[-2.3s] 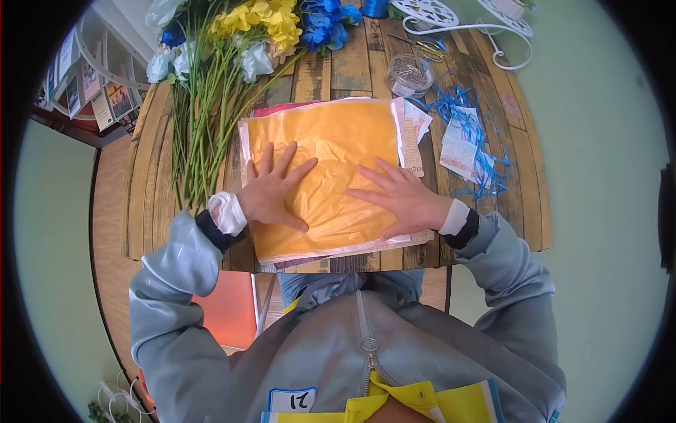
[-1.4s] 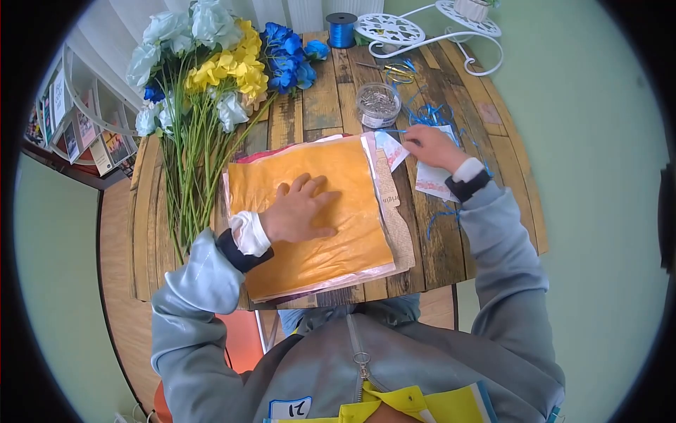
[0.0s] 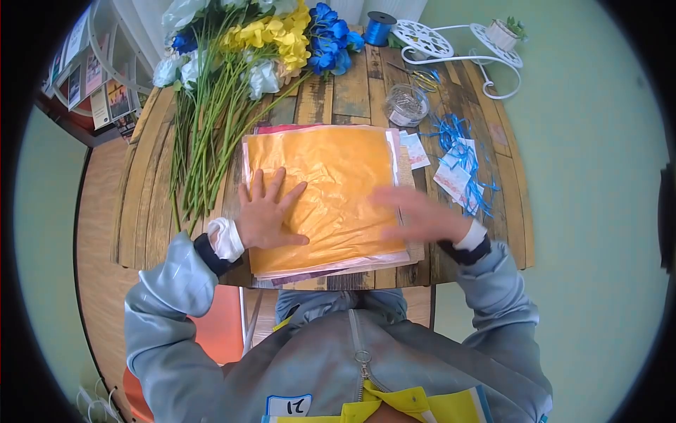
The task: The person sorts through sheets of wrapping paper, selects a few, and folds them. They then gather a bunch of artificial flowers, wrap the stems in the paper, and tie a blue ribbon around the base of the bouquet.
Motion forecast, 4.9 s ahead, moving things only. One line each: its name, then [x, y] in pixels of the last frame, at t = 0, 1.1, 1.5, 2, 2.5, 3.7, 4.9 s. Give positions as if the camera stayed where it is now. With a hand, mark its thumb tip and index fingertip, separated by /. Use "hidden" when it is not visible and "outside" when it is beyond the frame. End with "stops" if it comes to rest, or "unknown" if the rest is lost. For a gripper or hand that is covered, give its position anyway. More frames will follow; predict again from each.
right hand: [389, 227]/[379, 193] [404, 148]/[411, 146] [415, 152]/[417, 148] [400, 177]/[411, 155] [383, 212]/[392, 177] [370, 251]/[361, 225] [383, 216]/[372, 196]

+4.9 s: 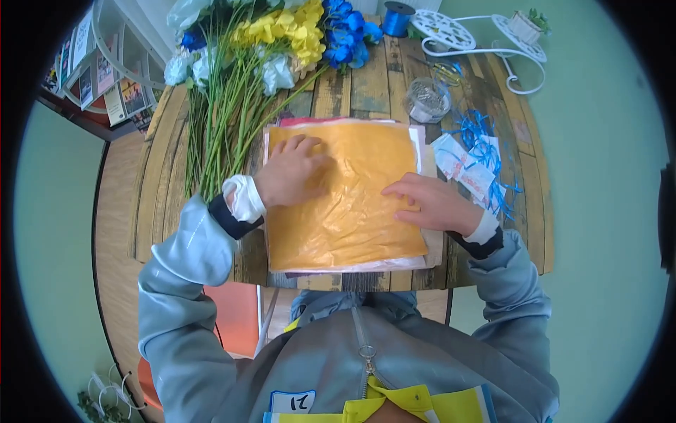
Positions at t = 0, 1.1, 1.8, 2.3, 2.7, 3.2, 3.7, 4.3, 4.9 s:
orange wrapping paper sheet: [344, 195] [341, 192] [356, 198] [357, 196] [359, 197] [359, 197] [358, 202] [359, 198] [354, 205]
round clear plastic jar: [428, 100] [428, 100] [428, 100] [428, 100] [428, 110] [452, 114] [454, 102] stops
left hand: [321, 194]/[327, 161] [318, 201]/[329, 174] [350, 219]/[357, 169] [353, 232]/[357, 171] unknown
right hand: [400, 220]/[390, 198] [421, 223]/[409, 222] [443, 204]/[435, 202] [392, 190]/[376, 178] [417, 115]/[404, 84] [437, 113]/[428, 82] [365, 189]/[356, 129] [360, 191]/[355, 132] [360, 191]/[351, 130]

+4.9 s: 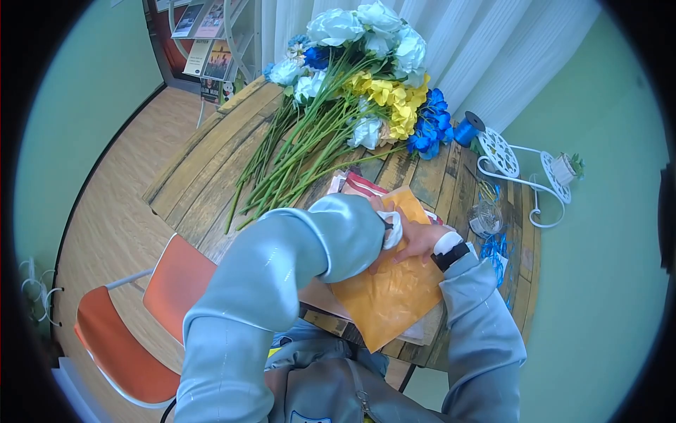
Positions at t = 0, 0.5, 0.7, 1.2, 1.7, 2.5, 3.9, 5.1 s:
bunch of pale blue artificial roses: [359, 55] [359, 55] [359, 55] [356, 51] [358, 51] [434, 51] [441, 132] [447, 132]
right hand: [394, 261]/[403, 209] [395, 262]/[402, 209] [398, 252]/[391, 205] [326, 185]/[317, 166] [324, 175]/[317, 162] [433, 126]/[410, 107] [456, 207]/[458, 200] [461, 215]/[463, 203]

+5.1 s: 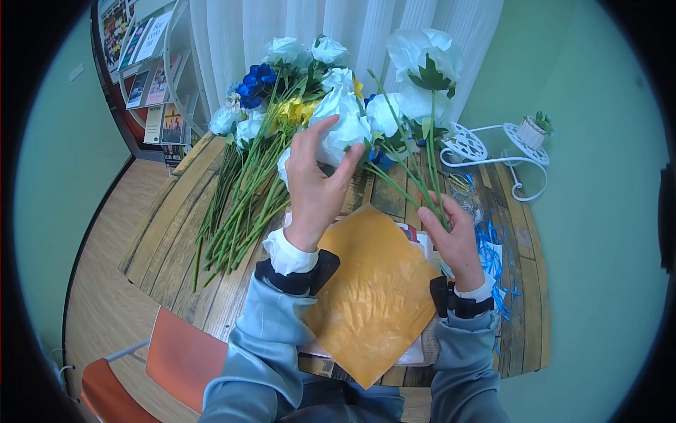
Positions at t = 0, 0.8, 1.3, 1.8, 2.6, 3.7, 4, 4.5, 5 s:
bunch of pale blue artificial roses: [389, 132] [390, 132] [355, 150] [354, 147] [349, 153] [381, 143] [376, 141] [385, 142] [396, 138]
left hand: [359, 149]/[335, 120] [323, 138]/[321, 126] [353, 175]/[336, 143] [334, 155]/[332, 156] [339, 162]/[329, 161] [332, 142]/[311, 122] [355, 165]/[333, 135] [353, 155]/[331, 117] [368, 171]/[345, 119]
right hand: [421, 213]/[422, 200] [423, 214]/[422, 200] [407, 238]/[410, 218] [410, 239]/[412, 220] [403, 246]/[402, 222] [422, 223]/[421, 209] [424, 224]/[423, 209] [431, 220]/[430, 205] [438, 216]/[436, 203]

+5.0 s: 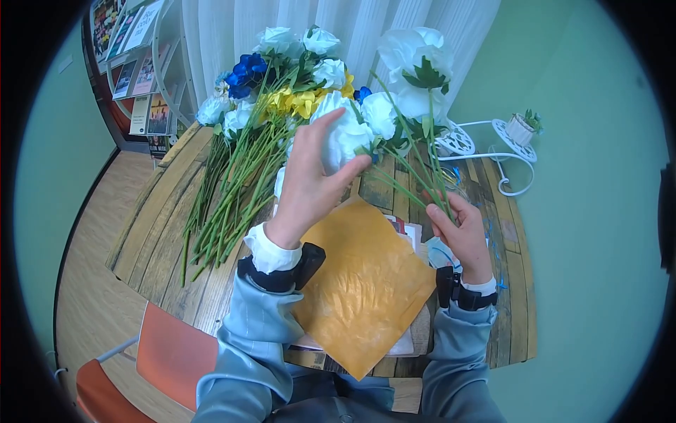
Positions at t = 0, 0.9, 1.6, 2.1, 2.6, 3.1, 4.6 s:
bunch of pale blue artificial roses: [389, 131] [376, 136] [404, 123] [386, 125] [379, 126] [367, 129] [380, 131]
left hand: [361, 163]/[340, 111] [344, 149]/[334, 134] [375, 157]/[372, 164] [381, 150]/[374, 151] [338, 136]/[363, 145] [335, 138]/[355, 139] [358, 149]/[361, 149]
right hand: [429, 209]/[427, 197] [420, 217]/[419, 203] [441, 200]/[437, 190] [427, 204]/[423, 194] [419, 206]/[414, 194] [422, 203]/[411, 198] [428, 203]/[418, 204]

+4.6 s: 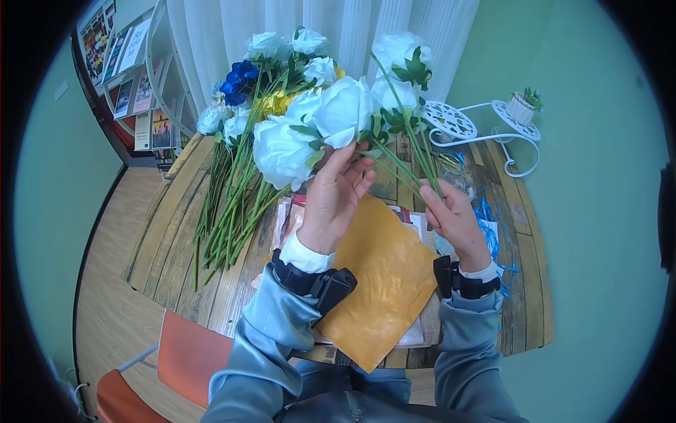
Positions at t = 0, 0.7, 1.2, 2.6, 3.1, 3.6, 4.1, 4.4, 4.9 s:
bunch of pale blue artificial roses: [368, 123] [391, 118] [378, 125] [376, 128] [370, 133] stops
left hand: [347, 143]/[351, 142] [404, 173]/[403, 166] [350, 150]/[327, 133] [339, 145]/[321, 136] [322, 137]/[311, 140] [319, 152]/[339, 135] [319, 155]/[343, 131] [337, 158]/[346, 136] [346, 162]/[344, 136]
right hand: [424, 190]/[415, 192] [433, 185]/[426, 182] [424, 191]/[414, 188] [421, 195]/[416, 194] stops

